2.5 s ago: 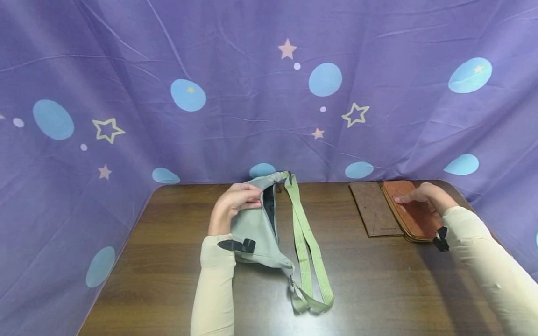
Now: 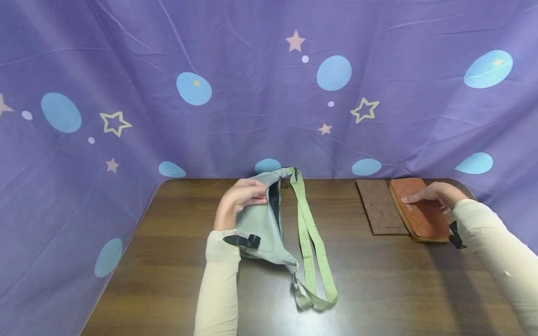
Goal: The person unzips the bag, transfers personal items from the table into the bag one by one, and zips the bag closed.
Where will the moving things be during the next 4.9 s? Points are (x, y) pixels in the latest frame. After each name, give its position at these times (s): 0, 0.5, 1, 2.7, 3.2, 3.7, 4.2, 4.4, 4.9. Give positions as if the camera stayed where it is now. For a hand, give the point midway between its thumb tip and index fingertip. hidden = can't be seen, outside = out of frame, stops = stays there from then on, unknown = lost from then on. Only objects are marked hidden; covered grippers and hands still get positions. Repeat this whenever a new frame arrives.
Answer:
orange-brown quilted zip wallet: (419, 210) (421, 210) (422, 209) hidden hidden (370, 191) (333, 196) (324, 197) (314, 206)

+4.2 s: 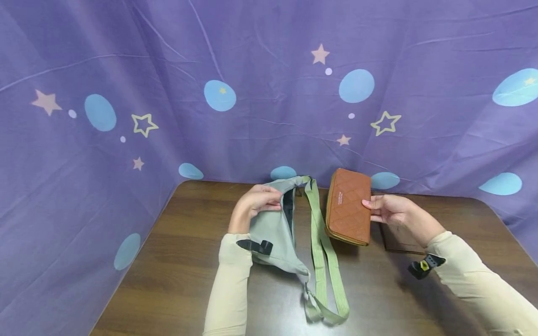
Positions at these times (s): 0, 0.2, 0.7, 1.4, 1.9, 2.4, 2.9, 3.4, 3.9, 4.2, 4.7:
orange-brown quilted zip wallet: (349, 206) (340, 207) (329, 215) (322, 225) (318, 228) (314, 229) (311, 228) (308, 229) (308, 230) (307, 232) (306, 227)
right hand: (354, 202) (344, 202) (330, 207) (321, 213) (315, 217) (307, 217) (302, 215) (299, 215) (301, 218) (301, 219) (299, 214)

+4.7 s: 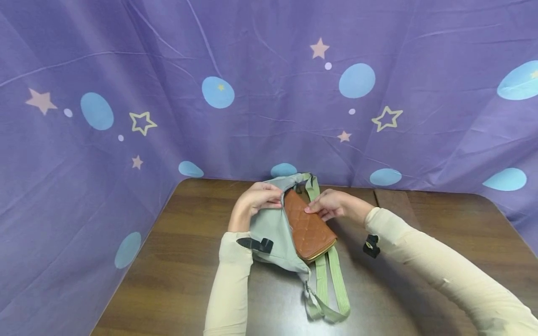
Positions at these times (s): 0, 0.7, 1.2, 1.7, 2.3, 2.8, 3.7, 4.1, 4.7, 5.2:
orange-brown quilted zip wallet: (307, 225) (305, 221) (303, 219) (302, 216) (297, 215) (294, 218) (293, 217) (291, 217) (289, 211) (286, 201)
right hand: (300, 211) (296, 207) (296, 204) (295, 201) (289, 202) (289, 207) (287, 210) (285, 208) stops

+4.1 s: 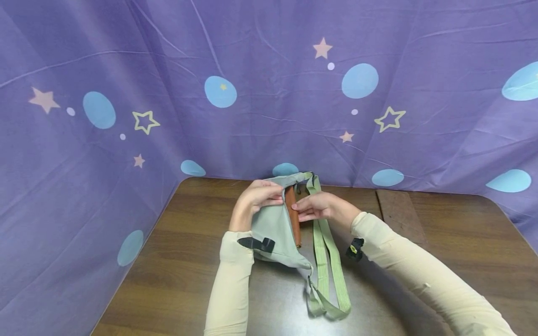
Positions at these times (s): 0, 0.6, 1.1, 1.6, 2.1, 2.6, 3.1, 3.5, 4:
orange-brown quilted zip wallet: (293, 217) (291, 210) (288, 201) hidden hidden hidden hidden hidden hidden

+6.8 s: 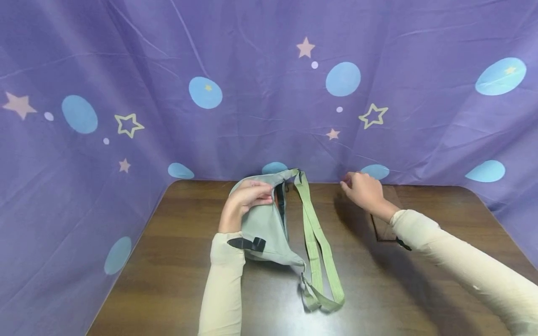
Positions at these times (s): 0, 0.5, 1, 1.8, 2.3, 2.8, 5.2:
flat dark brown wallet: (387, 222) (387, 222) (387, 222) (394, 214) (391, 213) (386, 213) hidden
right hand: (337, 182) (363, 190) (381, 194) (382, 199) stops

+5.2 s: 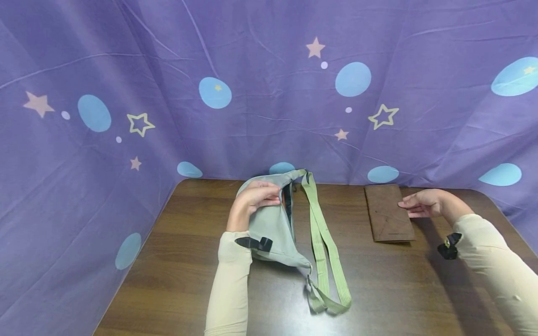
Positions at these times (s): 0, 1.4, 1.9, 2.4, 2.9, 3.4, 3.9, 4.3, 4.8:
flat dark brown wallet: hidden (383, 211) (379, 208) (374, 207) (365, 205) (359, 206) (346, 208) (335, 213) (322, 219)

